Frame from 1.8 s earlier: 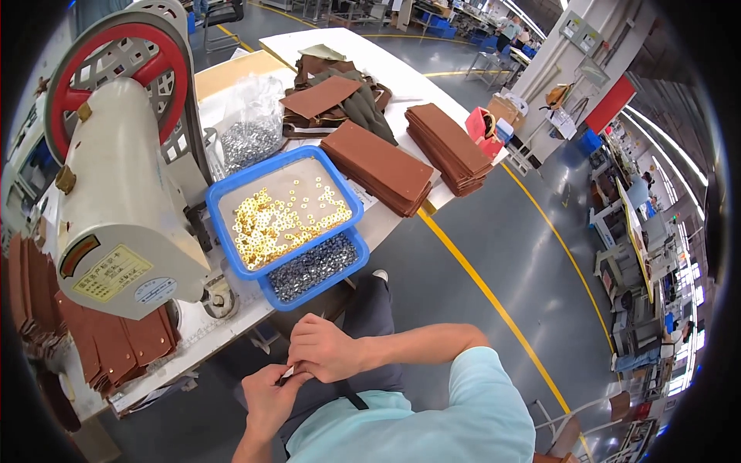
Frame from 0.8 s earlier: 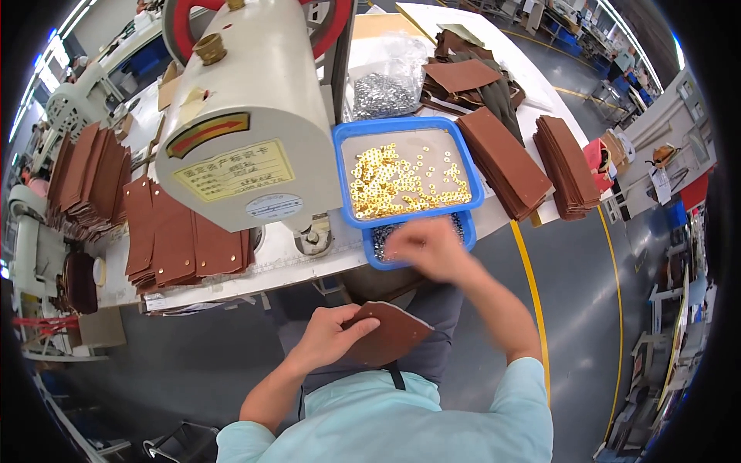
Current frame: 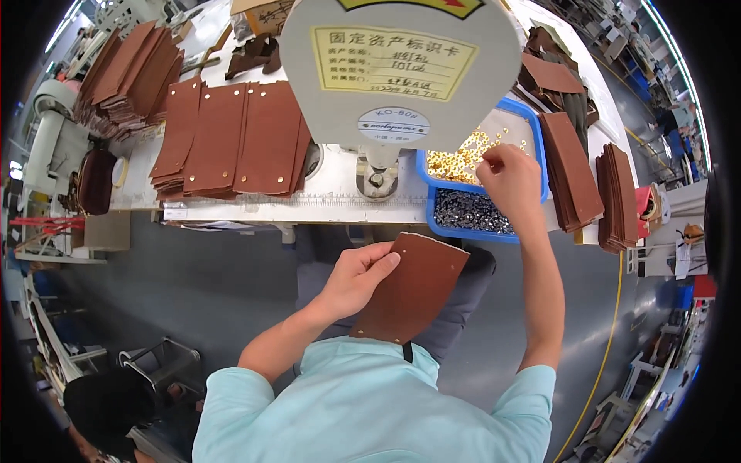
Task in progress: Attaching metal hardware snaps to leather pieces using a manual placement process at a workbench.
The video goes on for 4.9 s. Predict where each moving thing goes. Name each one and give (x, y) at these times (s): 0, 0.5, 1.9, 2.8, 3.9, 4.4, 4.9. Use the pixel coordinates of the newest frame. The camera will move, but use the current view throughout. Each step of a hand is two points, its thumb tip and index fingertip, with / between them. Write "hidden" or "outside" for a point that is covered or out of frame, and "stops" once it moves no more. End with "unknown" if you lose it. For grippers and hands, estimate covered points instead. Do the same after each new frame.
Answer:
brown leather panel: (410, 287) (405, 298) (415, 280) (388, 267) (418, 301) (411, 281) (394, 278)
left hand: (396, 259)/(409, 244) (411, 269)/(422, 251) (409, 303)/(415, 298) (410, 307)/(413, 303) (420, 319)/(429, 282) (392, 287)/(403, 274) (386, 260)/(391, 236)
right hand: (485, 163)/(485, 160) (429, 271)/(431, 262) (444, 270)/(441, 265) (425, 306)/(423, 296) (433, 303)/(426, 296) (499, 169)/(503, 166) (518, 152)/(521, 150)

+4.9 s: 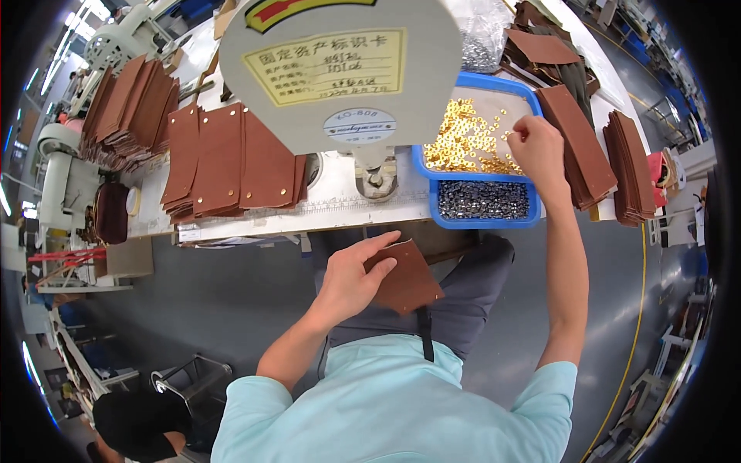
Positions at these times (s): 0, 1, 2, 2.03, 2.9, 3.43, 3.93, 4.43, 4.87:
brown leather panel: (403, 278) (417, 271) (411, 268) (411, 268) (408, 271) (412, 277) (420, 306) (415, 271) (390, 279)
left hand: (392, 261)/(395, 236) (410, 279)/(411, 261) (416, 300)/(416, 298) (416, 301)/(416, 299) (413, 307)/(417, 300) (409, 306)/(415, 302) (418, 313)/(428, 293) (362, 262)/(361, 244) (316, 257)/(332, 237)
right hand: (516, 133)/(519, 130) (423, 274)/(422, 264) (438, 287)/(433, 283) (438, 289)/(432, 285) (429, 299)/(424, 292) (427, 314)/(426, 297) (429, 309)/(430, 299) (464, 296)/(456, 251) (474, 258)/(471, 256)

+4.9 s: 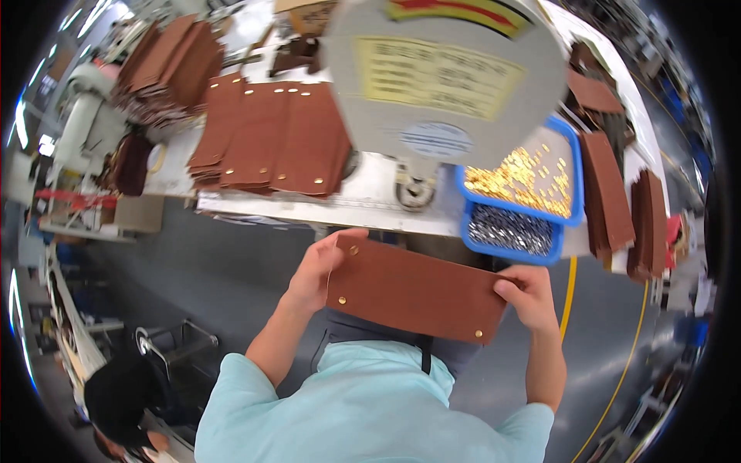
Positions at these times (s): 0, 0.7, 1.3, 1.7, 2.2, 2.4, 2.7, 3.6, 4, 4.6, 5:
brown leather panel: (417, 291) (274, 138) (312, 146) stops
brown leather panel: (607, 188) (607, 188) (607, 188) (609, 188) (631, 173) (591, 205) (470, 261) (432, 296) (428, 314) (443, 298) (440, 298)
left hand: (342, 252)/(360, 236) (279, 118)/(279, 95) (350, 229)/(353, 225) (416, 283)/(418, 276) (433, 286)/(437, 275) (471, 285)/(479, 243) (457, 250)/(458, 240) (430, 252)/(445, 255) (441, 271)/(457, 268) (443, 291)/(451, 275) (441, 303)/(444, 301)
right hand: (494, 284)/(490, 281) (417, 307)/(412, 284) (596, 213)/(628, 188) (595, 212)/(614, 190) (617, 203)/(619, 202) (556, 264)/(560, 262) (466, 302)/(474, 295) (521, 196)/(520, 188) (458, 278)/(459, 271) (486, 254)/(488, 243) (501, 228)/(501, 220)

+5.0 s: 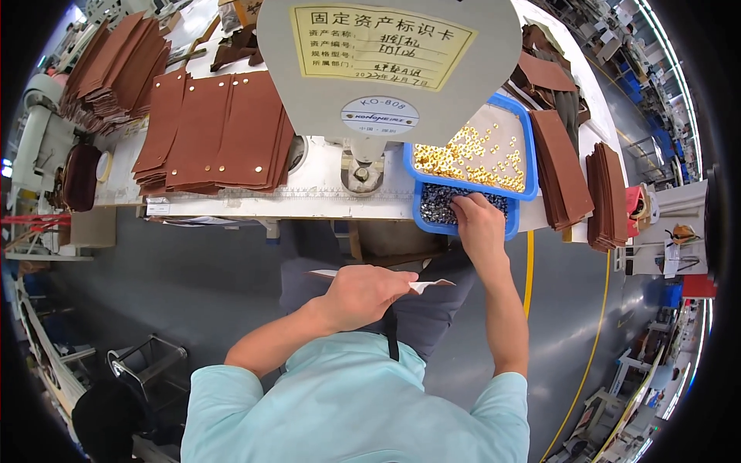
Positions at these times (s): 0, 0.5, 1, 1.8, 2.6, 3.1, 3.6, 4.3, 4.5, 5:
brown leather panel: (399, 284) (398, 290) (375, 271) (373, 271) (396, 299) (393, 297) (400, 297) (399, 274) (395, 276) (394, 281)
left hand: (401, 289)/(404, 286) (408, 304)/(407, 295) (398, 308)/(400, 310) (396, 302)/(400, 297) (406, 312)/(416, 273) (407, 312)/(415, 269) (410, 315)/(412, 289) (385, 269)/(396, 257) (380, 266)/(388, 252) (385, 263)/(397, 256)
right hand: (455, 208)/(455, 200) (433, 263)/(431, 255) (420, 309)/(414, 300) (407, 307)/(408, 292) (407, 302)/(410, 295) (406, 301)/(407, 295) (403, 299)/(412, 294) (491, 168)/(493, 165) (492, 166)/(495, 166) (445, 233)/(444, 227)

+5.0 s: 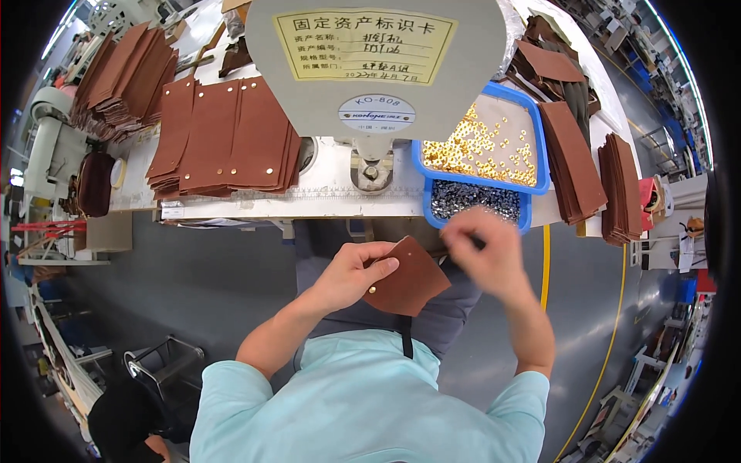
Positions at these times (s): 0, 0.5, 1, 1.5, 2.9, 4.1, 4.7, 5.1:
brown leather panel: (406, 278) (409, 279) (415, 254) (416, 267) (413, 265) (397, 291) (418, 272) (428, 261)
left hand: (397, 260)/(410, 253) (404, 275)/(414, 258) (405, 276)/(413, 270) (403, 288)/(410, 281) (404, 289)/(408, 283) (382, 285)/(386, 269) (354, 269)/(356, 267) (356, 280)/(356, 273)
right hand: (456, 228)/(455, 222) (419, 267)/(422, 256) (461, 207)/(459, 197) (461, 207)/(462, 201) (419, 295)/(419, 284) (414, 313)/(412, 279) (470, 270)/(476, 259) (489, 245)/(492, 234)

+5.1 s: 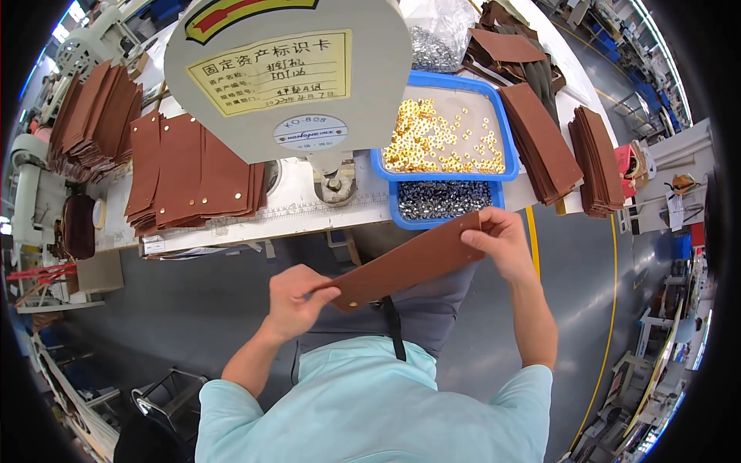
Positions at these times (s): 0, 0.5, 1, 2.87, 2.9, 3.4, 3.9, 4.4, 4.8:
brown leather panel: (403, 264) (395, 280) (384, 283) (382, 278) (381, 277) (385, 285) (371, 286) (400, 302) (398, 300)
left hand: (336, 292)/(334, 285) (390, 286)/(393, 270) (367, 258)/(374, 247) (387, 296)/(396, 292) (386, 297)/(394, 293) (390, 309)/(393, 307) (391, 305)/(392, 305) (393, 305)/(393, 299) (395, 306)/(397, 298)
right hand: (462, 239)/(464, 228) (408, 247)/(404, 237) (450, 145)/(449, 136) (436, 204)/(434, 198) (437, 203)/(435, 197) (445, 208)/(444, 199) (406, 298)/(400, 289) (404, 315)/(400, 288) (402, 314)/(403, 284)

